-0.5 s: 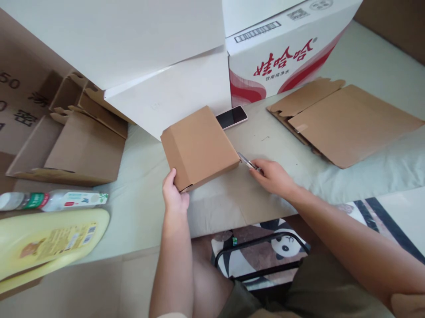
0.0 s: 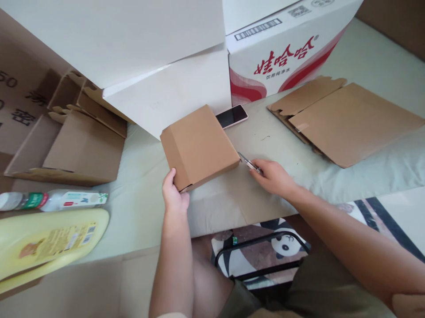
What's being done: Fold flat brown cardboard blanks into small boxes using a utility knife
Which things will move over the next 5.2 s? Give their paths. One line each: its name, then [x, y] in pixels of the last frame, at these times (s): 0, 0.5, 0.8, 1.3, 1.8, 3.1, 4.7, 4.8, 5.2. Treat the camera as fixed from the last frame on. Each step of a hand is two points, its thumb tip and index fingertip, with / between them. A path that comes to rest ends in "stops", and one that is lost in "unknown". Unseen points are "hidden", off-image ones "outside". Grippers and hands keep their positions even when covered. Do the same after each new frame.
small brown cardboard box: [199, 148] [200, 147] [200, 146] [201, 146] [200, 146] [198, 147] [195, 166] [194, 164] [191, 162]
white utility knife: [250, 164] [252, 169] [252, 169] [253, 169] [253, 170] [345, 152] [315, 140] [315, 140] [322, 120]
left hand: [175, 168]/[178, 166] [176, 167]/[179, 165] [175, 167]/[179, 165] [176, 167]/[180, 165] [176, 167]/[180, 165] [176, 165]/[179, 163] [166, 179]/[173, 179] [163, 179]/[171, 180] [163, 176]/[169, 177]
right hand: [250, 170]/[252, 174] [250, 174]/[252, 177] [250, 174]/[253, 177] [250, 174]/[253, 177] [250, 174]/[252, 178] [332, 154]/[344, 140] [254, 176]/[255, 163] [235, 181]/[231, 167] [314, 131]/[323, 118]

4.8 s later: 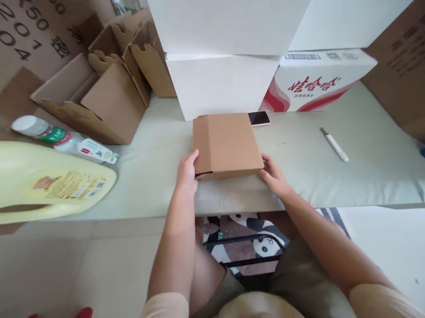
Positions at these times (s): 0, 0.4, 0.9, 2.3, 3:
small brown cardboard box: [226, 145] [222, 143] hidden [230, 143] [231, 137]
white utility knife: [335, 145] [331, 139] [292, 146] [293, 147] [311, 146]
right hand: [258, 168]/[254, 157] [322, 147]/[329, 139] [275, 159]/[267, 154] [270, 159]/[261, 152] [295, 161]/[292, 148]

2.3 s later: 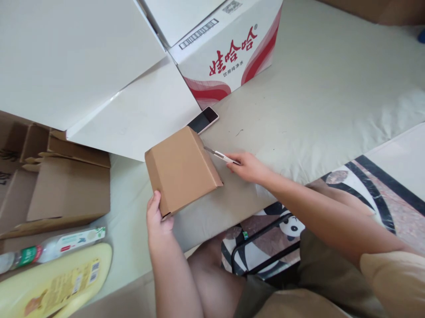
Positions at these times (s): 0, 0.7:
white utility knife: [224, 157] [253, 136]
right hand: [229, 164]/[219, 159] [257, 149]/[250, 135]

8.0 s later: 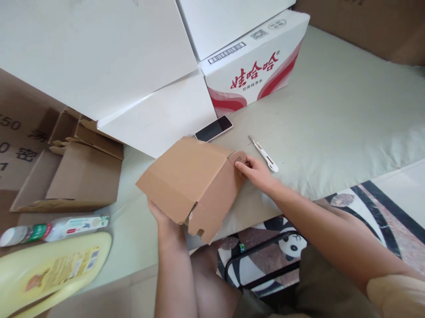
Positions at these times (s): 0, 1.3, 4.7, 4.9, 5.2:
small brown cardboard box: [193, 185] [193, 186] [195, 178] [198, 174] [195, 176]
right hand: [235, 163]/[240, 168] [235, 164]/[240, 170] [247, 154]/[227, 161] [236, 168]/[226, 168] [234, 167]/[229, 165]

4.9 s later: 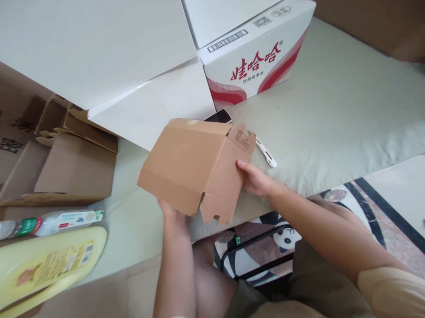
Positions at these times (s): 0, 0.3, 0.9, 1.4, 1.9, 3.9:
small brown cardboard box: [196, 169] [193, 170] [197, 162] [394, 132] outside hidden
white utility knife: [265, 153] [265, 153] [265, 153] [265, 153] [265, 153] [37, 160]
open brown cardboard box with flaps: [90, 121] [90, 121] [90, 121] [90, 121] [90, 121] [88, 156]
left hand: [162, 180]/[170, 173] [152, 183]/[162, 172] [166, 178]/[162, 172] [163, 187]/[183, 185] [184, 174]/[199, 178] [98, 235]/[116, 235]
right hand: [235, 163]/[225, 163] [232, 162]/[228, 160] [230, 185]/[229, 172] [363, 166]/[371, 169] [357, 94]/[355, 89] [71, 167]/[93, 165]

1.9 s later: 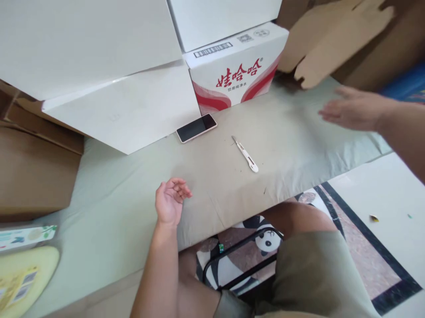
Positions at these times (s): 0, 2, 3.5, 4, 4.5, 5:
small brown cardboard box: [335, 37] hidden [284, 40] stops
white utility knife: [246, 155] outside [262, 180] [236, 168] [239, 168] [233, 155]
open brown cardboard box with flaps: [43, 115] [33, 161] [190, 171] [182, 174] [181, 171] [184, 170]
left hand: [165, 180]/[182, 184] [42, 259]/[71, 257] [100, 205]/[104, 181] [129, 204]/[149, 178] [140, 190]/[152, 180] [149, 188]/[139, 173]
right hand: [322, 112]/[320, 108] [11, 170]/[46, 168] [237, 156]/[232, 172] [220, 158]/[213, 157] [222, 163]/[221, 153] [221, 161]/[219, 135]

